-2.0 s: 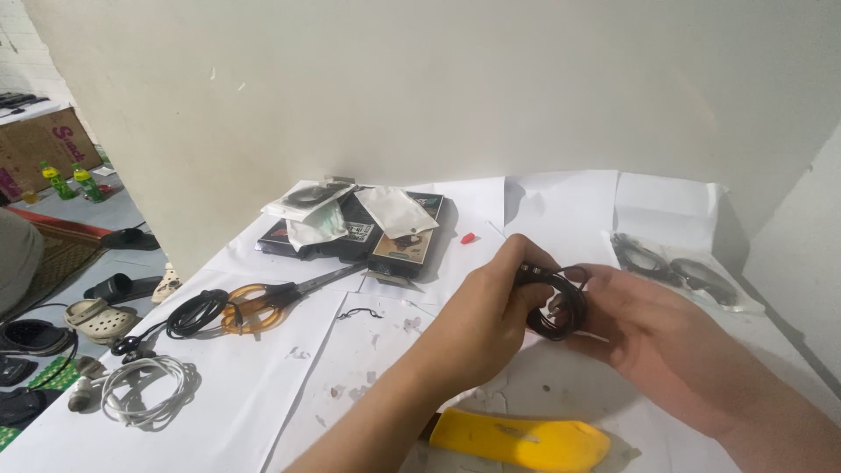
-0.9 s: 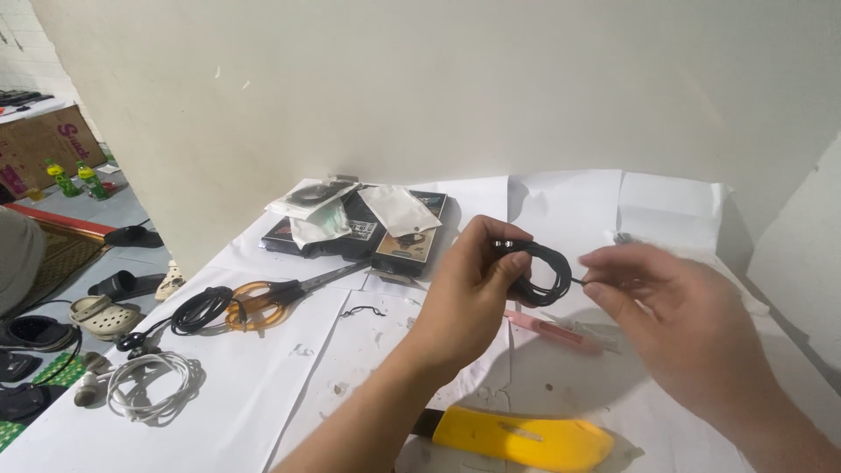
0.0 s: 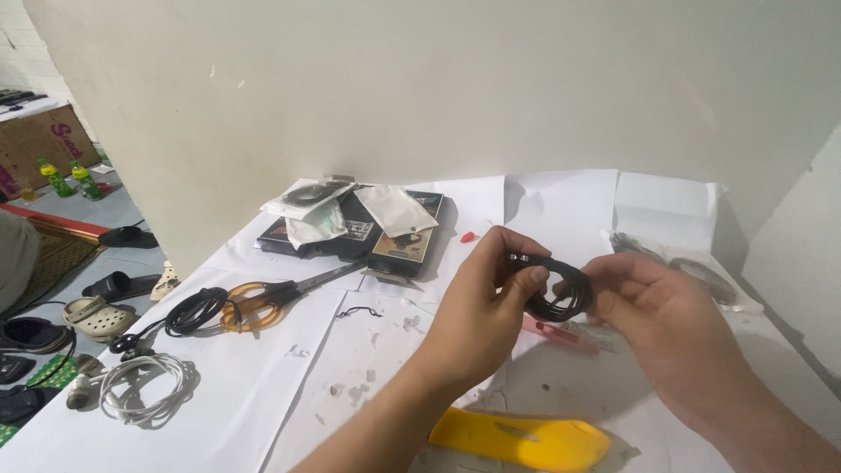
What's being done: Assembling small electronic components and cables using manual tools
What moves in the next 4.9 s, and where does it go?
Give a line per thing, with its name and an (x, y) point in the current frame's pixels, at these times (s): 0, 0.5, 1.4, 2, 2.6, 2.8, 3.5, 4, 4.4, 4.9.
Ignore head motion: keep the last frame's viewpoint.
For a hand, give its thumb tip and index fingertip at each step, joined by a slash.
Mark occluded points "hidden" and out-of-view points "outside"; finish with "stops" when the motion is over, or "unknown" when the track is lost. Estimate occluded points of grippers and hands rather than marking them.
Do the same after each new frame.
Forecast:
coiled black audio cable: (557, 289) (561, 290) (563, 287) (557, 287) (560, 273) (558, 273) (573, 277) (580, 285) stops
left hand: (540, 274)/(543, 261) (545, 276)/(549, 264) (544, 274)/(553, 254) (540, 272)/(547, 254) (541, 268)/(541, 254) (541, 266)/(537, 252) (549, 275)/(547, 263) (555, 283)/(552, 284) (525, 262)/(524, 272) (365, 313)/(378, 288)
right hand: (597, 300)/(581, 274) (599, 286)/(578, 265) (590, 296)/(579, 275) (586, 294)/(555, 287) (576, 310)/(585, 259) (594, 291)/(584, 251) (619, 266)/(585, 266) (608, 276)/(594, 263) (612, 280)/(605, 265) (610, 286)/(607, 263)

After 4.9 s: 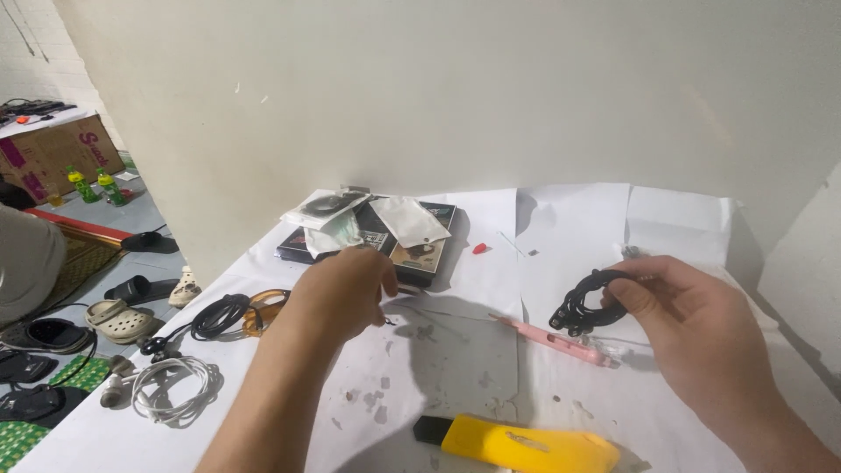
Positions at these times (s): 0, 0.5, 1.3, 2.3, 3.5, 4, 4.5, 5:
coiled black audio cable: (593, 301) (582, 305) (568, 332) (558, 344) (560, 335) (555, 332) (553, 333) (564, 336)
black twist tie: (388, 322) (432, 321) (537, 318) (549, 317) (560, 302) (556, 301) (554, 302) (563, 304)
left hand: (379, 321)/(391, 296) (389, 311)/(410, 310) (519, 317)/(532, 295) (535, 317)/(524, 272) (554, 308)/(549, 305) (542, 312)/(532, 291) (542, 305)/(531, 286) (554, 309)/(542, 293)
right hand: (624, 297)/(620, 273) (612, 299)/(604, 278) (587, 319)/(574, 307) (578, 332)/(560, 323) (581, 333)/(574, 325) (578, 340)/(575, 330) (585, 321)/(563, 318) (582, 309)/(554, 313)

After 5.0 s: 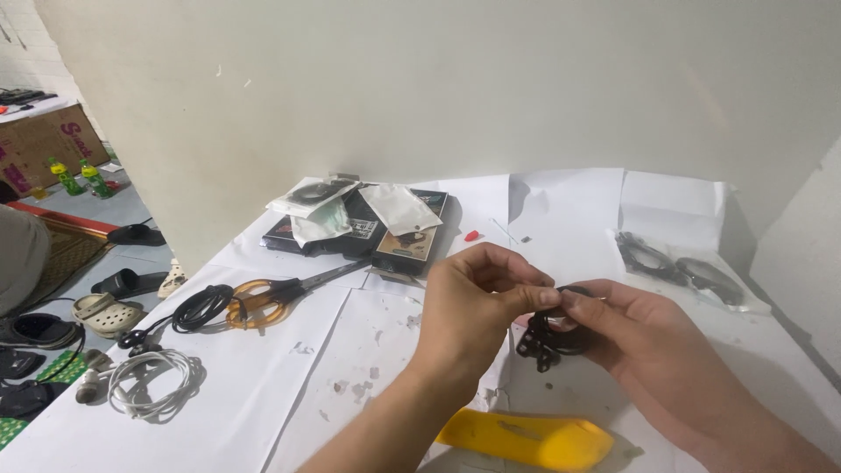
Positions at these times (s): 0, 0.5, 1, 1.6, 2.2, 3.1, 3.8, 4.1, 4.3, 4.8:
coiled black audio cable: (557, 326) (563, 324) (583, 329) (611, 351) (583, 316) (611, 350) (600, 325) (602, 317) (602, 315) (604, 329)
black twist tie: (557, 292) (573, 281) (577, 283) (566, 286) (555, 289) hidden (563, 318) (569, 304) (570, 296) (575, 297)
left hand: (547, 299)/(535, 282) (558, 298)/(569, 279) (570, 295)/(579, 283) (559, 305)/(569, 305) (523, 289)/(537, 298) (561, 305)/(569, 309) (534, 335)/(551, 335) (556, 315)/(556, 319) (554, 305)/(559, 304) (550, 281)/(563, 286)
right hand: (576, 299)/(547, 303) (595, 287)/(553, 294) (590, 288)/(568, 295) (595, 294)/(575, 320) (584, 322)/(581, 288) (599, 305)/(572, 317) (590, 344)/(579, 313) (597, 323)/(596, 293) (596, 313)/(596, 285) (602, 294)/(580, 300)

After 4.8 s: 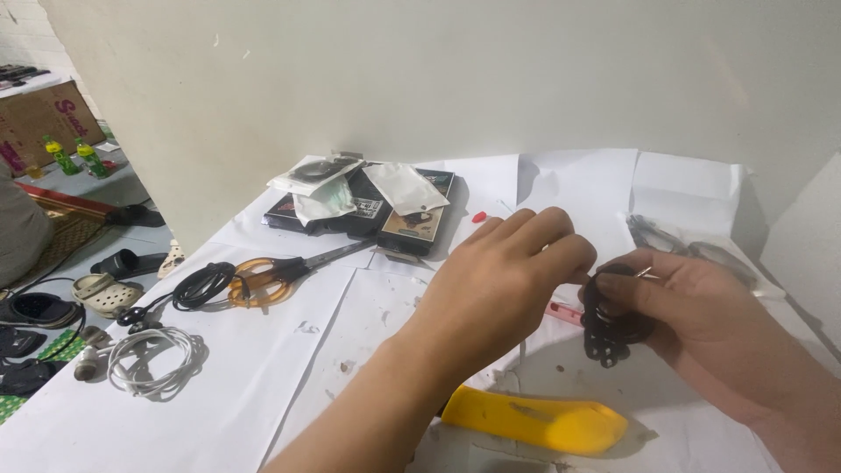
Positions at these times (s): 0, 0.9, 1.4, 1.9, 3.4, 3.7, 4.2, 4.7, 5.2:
black twist tie: (590, 277) (584, 281) (567, 293) hidden (579, 277) stops
left hand: (564, 261)/(577, 266) (548, 277)/(565, 283) (550, 299)/(559, 307) (582, 280)/(583, 274) (567, 286)/(570, 286) (561, 283)/(567, 288) (556, 284)/(563, 282) stops
right hand: (614, 277)/(590, 283) (606, 292)/(591, 287) (596, 320)/(589, 290) (614, 278)/(587, 290) (601, 308)/(605, 274) stops

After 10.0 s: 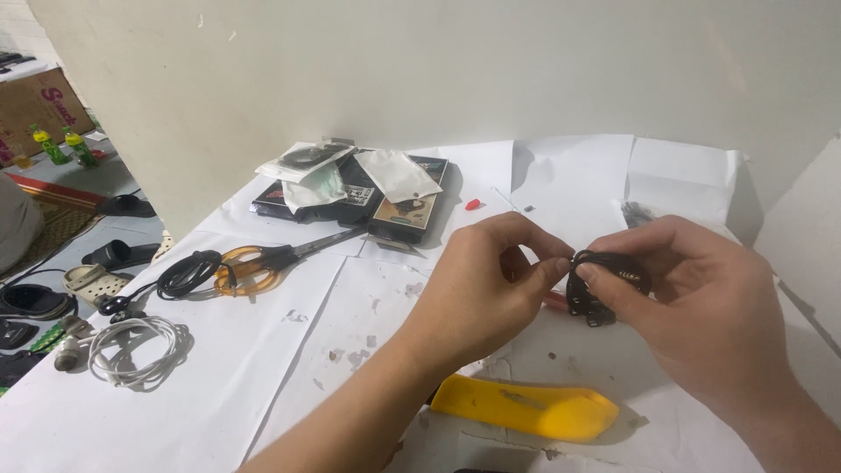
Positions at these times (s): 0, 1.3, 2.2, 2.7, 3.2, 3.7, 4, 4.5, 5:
coiled black audio cable: (606, 285) (601, 285) (597, 285) (605, 279) (609, 279) (610, 274) (606, 277) (587, 294) (582, 291)
left hand: (555, 274)/(560, 266) (546, 276)/(551, 276) (539, 278)/(550, 275) (606, 459)/(651, 453) unknown
right hand: (595, 288)/(601, 256) (590, 294)/(590, 260) (584, 297)/(585, 264) (587, 293)/(593, 265) (596, 290)/(601, 256) (596, 286)/(603, 260) (599, 291)/(594, 258) (590, 291)/(573, 266) (582, 289)/(587, 258)

